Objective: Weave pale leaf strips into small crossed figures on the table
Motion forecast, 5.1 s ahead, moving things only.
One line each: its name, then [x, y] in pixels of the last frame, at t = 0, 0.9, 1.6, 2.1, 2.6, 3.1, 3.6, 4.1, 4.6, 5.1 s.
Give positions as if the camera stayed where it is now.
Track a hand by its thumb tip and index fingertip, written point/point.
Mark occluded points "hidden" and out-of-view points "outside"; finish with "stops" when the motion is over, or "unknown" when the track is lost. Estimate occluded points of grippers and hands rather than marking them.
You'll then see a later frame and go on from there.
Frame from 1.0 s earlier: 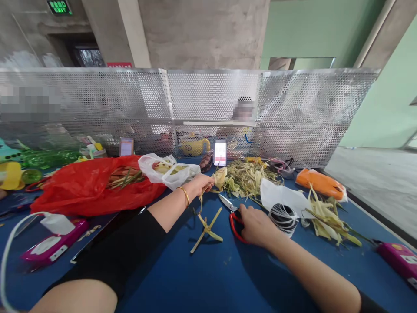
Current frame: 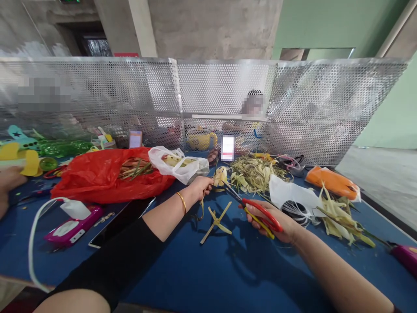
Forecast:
red and yellow scissors: [255, 211] [259, 197] [266, 188] [266, 192] [269, 195] [263, 195] [263, 198] [261, 202] [259, 200] [265, 198]
pale leaf strip: [218, 178] [233, 175] [238, 171] [237, 181] [233, 177] [228, 171] [228, 172] [235, 172] [230, 177] [237, 171]
left hand: [217, 177]/[215, 179] [240, 175]/[232, 173] [240, 158]/[234, 166] [240, 181]/[237, 181] unknown
right hand: [244, 206]/[242, 209] [251, 184]/[249, 192] [269, 174]/[259, 185] [266, 179]/[260, 191] [268, 180]/[260, 191] [266, 179]/[257, 193] [261, 184]/[254, 196] [254, 186]/[251, 199] [259, 184]/[252, 198] [266, 181]/[254, 194]

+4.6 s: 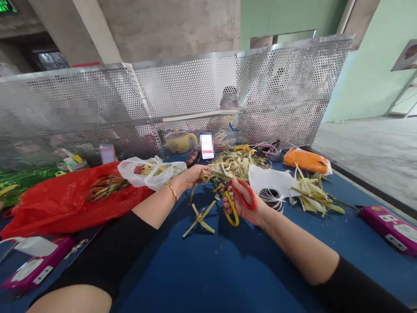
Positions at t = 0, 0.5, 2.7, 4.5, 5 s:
red and yellow scissors: [233, 193] [236, 190] [226, 193] [244, 194] [241, 194]
pale leaf strip: [206, 175] [212, 168] [172, 169] [222, 170] [213, 169]
left hand: [216, 175]/[212, 175] [213, 167]/[208, 168] [175, 166]/[173, 169] [227, 151]/[225, 155] [213, 151]/[212, 152]
right hand: [231, 177]/[226, 192] [235, 173]/[226, 188] [224, 193]/[228, 187] [232, 187]/[237, 191] [230, 188]/[235, 190]

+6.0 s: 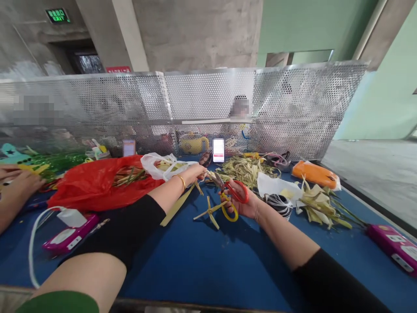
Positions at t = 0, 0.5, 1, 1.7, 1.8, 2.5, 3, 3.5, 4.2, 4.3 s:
red and yellow scissors: [229, 193] [221, 183] [232, 181] [231, 214] [228, 217] stops
pale leaf strip: [207, 177] [208, 172] [210, 166] [211, 186] [212, 185] [219, 190] [208, 186] [223, 191] [237, 197] [242, 192]
long tapered pale husk piece: [176, 207] hidden hidden [166, 211] stops
right hand: [229, 180]/[224, 194] [218, 172]/[216, 182] [230, 177]/[232, 177] [240, 199]/[239, 200] [233, 186]/[231, 187] [234, 178]/[235, 188] [287, 161]/[282, 167] [245, 174]/[245, 178] [249, 170]/[249, 173] [259, 167]/[258, 169]

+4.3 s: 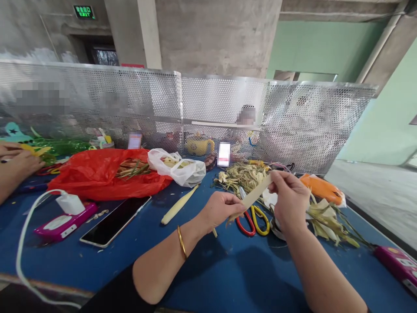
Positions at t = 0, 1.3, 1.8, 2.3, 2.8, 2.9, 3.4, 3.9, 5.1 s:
red and yellow scissors: [251, 220] [242, 212] [249, 197] [242, 199] [241, 201] [241, 203] [244, 201] [247, 216] hidden
pale leaf strip: [253, 196] [221, 183] [218, 180] [210, 174] [214, 179] [215, 179] [210, 180] [235, 191] [232, 198]
left hand: [247, 208]/[245, 212] [219, 184]/[221, 188] [216, 180]/[216, 184] [212, 173]/[210, 180] [216, 178]/[216, 183] [216, 179]/[216, 182] [217, 179]/[216, 178] [237, 195]/[237, 195] unknown
right hand: [273, 172]/[271, 175] [249, 219]/[249, 208] [242, 198]/[243, 193] [233, 201]/[232, 194] [230, 201]/[228, 198] [230, 203]/[230, 196] [248, 201]/[251, 196] [238, 190]/[236, 190] [231, 205]/[231, 209]

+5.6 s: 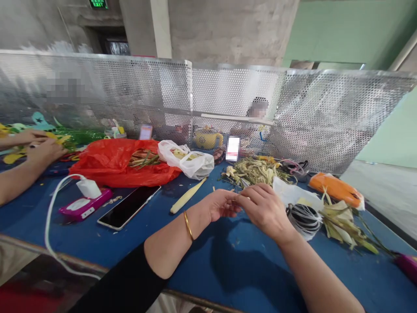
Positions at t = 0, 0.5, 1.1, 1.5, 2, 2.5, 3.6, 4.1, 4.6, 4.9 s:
pale leaf strip: [238, 185] [235, 177] [240, 183] [253, 192] [245, 193] [245, 192] [252, 198] [233, 197] [231, 193] [233, 188]
left hand: [243, 200]/[242, 201] [242, 185]/[238, 189] [244, 185]/[241, 190] [245, 190]/[244, 189] [246, 189]/[240, 190] [245, 188]/[240, 191] [249, 193]/[245, 192] [242, 191]/[241, 189] stops
right hand: [240, 200]/[235, 201] [240, 196]/[236, 199] [239, 195]/[243, 201] [243, 194]/[249, 195] [245, 194]/[248, 195] [246, 193]/[247, 202] [248, 195]/[249, 194] [247, 190]/[245, 192] [247, 190]/[242, 193] [246, 191]/[240, 192]

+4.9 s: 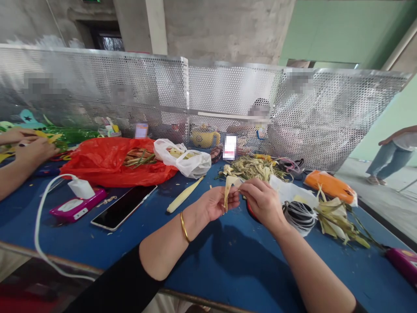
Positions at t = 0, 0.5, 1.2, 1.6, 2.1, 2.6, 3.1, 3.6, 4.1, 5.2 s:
pale leaf strip: [229, 186] [241, 194] [249, 194] [246, 194] [241, 179] [243, 192] [248, 196] [233, 178] [229, 177] [240, 184]
right hand: [243, 190]/[237, 190] [246, 189]/[242, 192] [242, 192]/[243, 188] [243, 191]/[248, 189] [241, 191]/[238, 193] [244, 189]/[244, 192] [243, 188]/[249, 188] [245, 186]/[245, 185] [243, 188]/[241, 192] [243, 189]/[244, 191]

